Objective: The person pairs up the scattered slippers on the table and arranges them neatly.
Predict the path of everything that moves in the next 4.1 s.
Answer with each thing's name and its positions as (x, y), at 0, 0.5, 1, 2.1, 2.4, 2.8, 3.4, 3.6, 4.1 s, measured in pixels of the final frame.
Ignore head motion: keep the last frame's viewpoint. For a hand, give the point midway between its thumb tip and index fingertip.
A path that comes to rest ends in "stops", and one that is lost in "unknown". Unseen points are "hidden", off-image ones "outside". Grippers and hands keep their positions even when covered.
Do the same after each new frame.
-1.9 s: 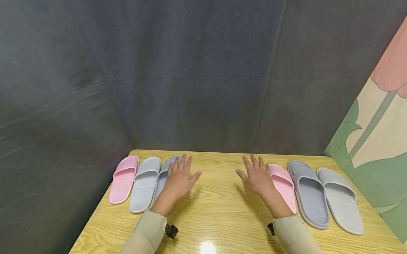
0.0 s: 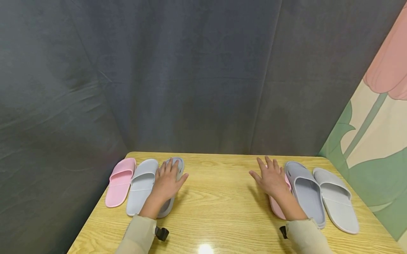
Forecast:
right hand: (259, 165) (265, 165) (272, 166) (283, 164) (285, 164) (289, 165) (295, 166) (296, 167) (297, 169)

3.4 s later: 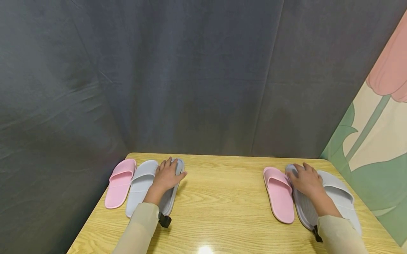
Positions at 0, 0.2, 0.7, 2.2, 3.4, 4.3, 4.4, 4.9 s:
blue-gray slipper: (168, 187) (168, 187) (168, 187) (168, 187) (171, 186) (174, 182) (174, 182) (177, 182)
blue-gray slipper: (307, 197) (307, 197) (307, 197) (307, 198) (306, 192) (300, 186) (298, 185) (291, 182)
right hand: (296, 169) (298, 170) (299, 172) (297, 173) (299, 168) (293, 161) (292, 161) (286, 158)

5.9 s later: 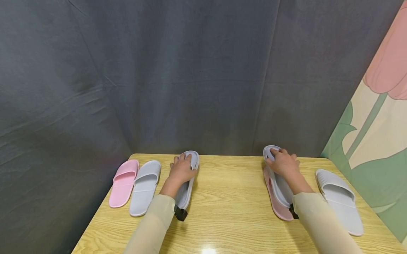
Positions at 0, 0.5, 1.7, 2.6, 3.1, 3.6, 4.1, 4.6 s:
blue-gray slipper: (185, 180) (187, 180) (192, 178) (198, 177) (201, 176) (202, 176) (204, 177) (206, 177)
blue-gray slipper: (279, 176) (276, 175) (268, 174) (263, 174) (260, 174) (256, 174) (253, 175) (251, 175)
right hand: (274, 154) (272, 153) (263, 151) (258, 152) (255, 152) (252, 153) (249, 153) (247, 153)

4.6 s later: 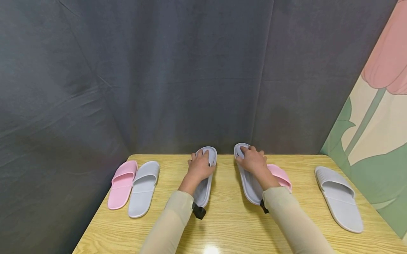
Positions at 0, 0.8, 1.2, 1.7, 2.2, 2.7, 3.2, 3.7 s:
blue-gray slipper: (204, 177) (206, 177) (208, 177) (210, 177) (211, 178) stops
blue-gray slipper: (249, 174) (246, 174) (245, 174) (243, 175) (242, 175) (241, 176) stops
right hand: (245, 152) (242, 152) (241, 153) (240, 153) (238, 154) (237, 155) stops

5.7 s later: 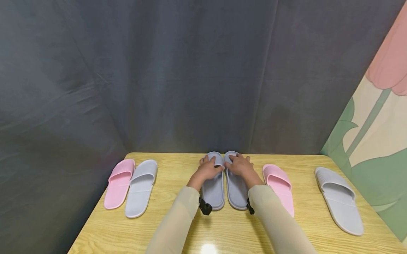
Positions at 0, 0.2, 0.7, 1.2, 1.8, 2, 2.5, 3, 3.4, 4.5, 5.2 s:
left hand: (223, 161) (223, 162) (223, 162) (224, 163) (223, 162) (223, 162) (223, 161) (217, 162) (212, 165) (199, 167) (190, 168)
right hand: (232, 159) (232, 159) (232, 159) (233, 159) (232, 159) (232, 159) (234, 157) (232, 157) (232, 157) (240, 159) (248, 159)

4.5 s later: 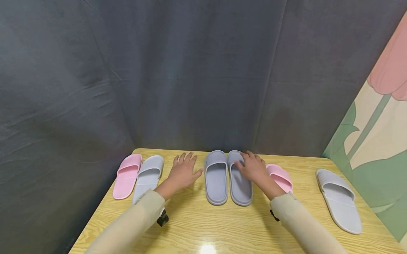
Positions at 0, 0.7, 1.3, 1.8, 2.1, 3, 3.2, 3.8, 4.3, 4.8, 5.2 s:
left hand: (204, 163) (195, 164) (187, 162) (182, 163) (178, 163) (163, 159) (158, 159) (152, 158) (147, 158) (144, 159) (141, 161)
right hand: (244, 157) (251, 157) (254, 160) (259, 160) (262, 161) (268, 163) unknown

